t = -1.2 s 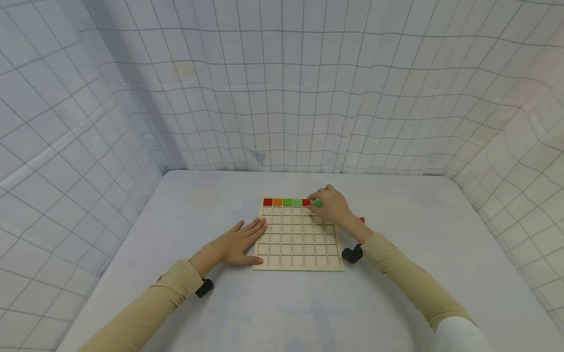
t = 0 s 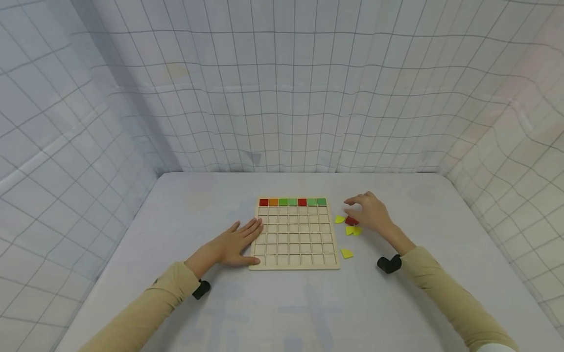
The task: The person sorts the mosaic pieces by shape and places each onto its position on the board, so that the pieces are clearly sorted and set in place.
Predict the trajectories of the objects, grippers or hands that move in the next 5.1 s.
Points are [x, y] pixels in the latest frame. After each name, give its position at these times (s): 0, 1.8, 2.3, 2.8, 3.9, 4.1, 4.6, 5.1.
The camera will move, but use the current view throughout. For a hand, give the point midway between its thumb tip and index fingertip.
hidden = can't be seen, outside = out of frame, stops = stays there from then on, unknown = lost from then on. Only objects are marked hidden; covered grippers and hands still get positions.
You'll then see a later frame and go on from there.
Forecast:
red quarter-circle mosaic piece: [355, 221] [360, 223] [360, 223] [362, 223] [358, 215] [355, 214] [344, 212] [334, 209]
right hand: [336, 207] [350, 223] [353, 224] [356, 225] [352, 217] [348, 216] [339, 214] [329, 211]

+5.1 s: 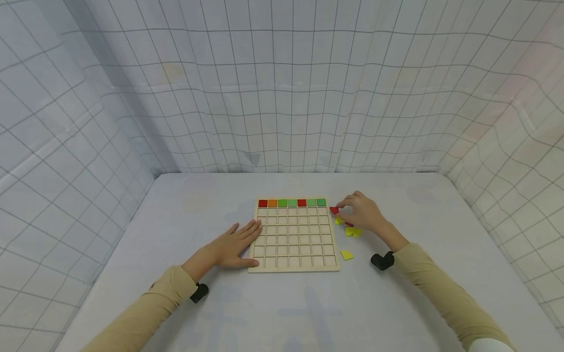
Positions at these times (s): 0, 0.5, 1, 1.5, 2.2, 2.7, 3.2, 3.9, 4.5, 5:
red quarter-circle mosaic piece: [334, 210] [326, 209] stops
right hand: [328, 212] [319, 211] [316, 211] [316, 211] [315, 210] [319, 209] [327, 210] [334, 214] [329, 219] [329, 220]

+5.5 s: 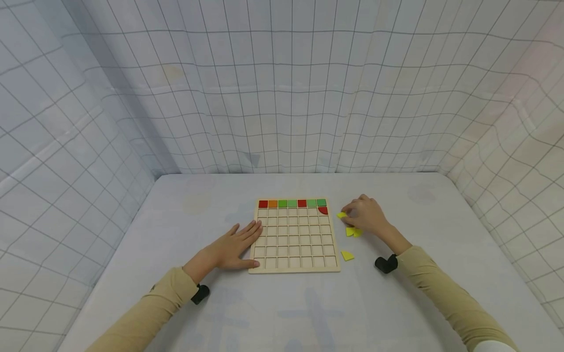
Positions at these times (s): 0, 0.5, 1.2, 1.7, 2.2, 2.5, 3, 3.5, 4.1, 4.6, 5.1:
yellow quarter-circle mosaic piece: [342, 215] [342, 215] [341, 214] [337, 214] [325, 213] [320, 211] [315, 210] stops
right hand: [333, 216] [336, 216] [335, 216] [330, 214] [319, 214] [314, 213] [309, 212] [306, 212] [305, 212] [307, 211] [317, 207]

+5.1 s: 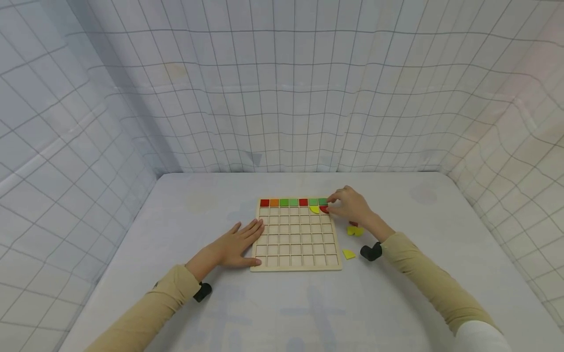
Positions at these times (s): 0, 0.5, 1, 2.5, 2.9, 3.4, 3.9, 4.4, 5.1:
red quarter-circle mosaic piece: [353, 224] [353, 224] [353, 224] [354, 220] [352, 219] [351, 218] [352, 218] [352, 219] [344, 212]
right hand: [318, 206] [326, 208] [336, 212] [344, 221] [342, 220] [342, 220] [345, 221] [346, 221] [339, 214]

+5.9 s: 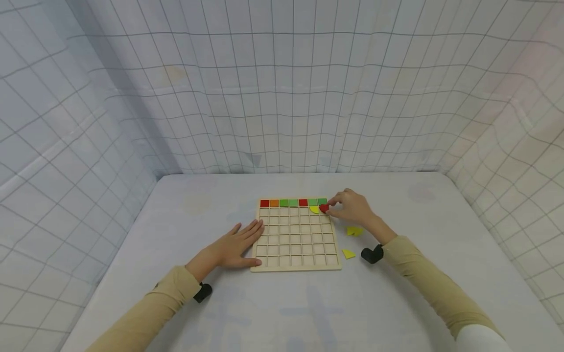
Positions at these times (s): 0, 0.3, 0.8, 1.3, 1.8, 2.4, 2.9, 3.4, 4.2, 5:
red quarter-circle mosaic piece: [324, 207] [320, 206] [311, 208] [308, 210] stops
right hand: [319, 210] [313, 210] [304, 210] [300, 212] [298, 212] [298, 211] [297, 211] [300, 208] [324, 209] [338, 218]

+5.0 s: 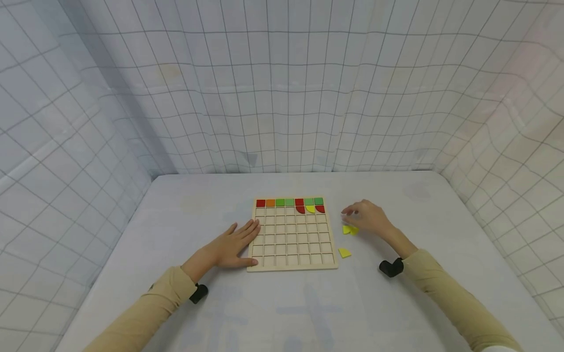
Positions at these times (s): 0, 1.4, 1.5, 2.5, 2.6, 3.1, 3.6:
yellow quarter-circle mosaic piece: [346, 230] [343, 226] [343, 226] [341, 226] [341, 225] [335, 219] [323, 214]
right hand: [334, 217] [332, 225] [332, 226] [335, 227] [334, 227] [328, 218] [315, 215]

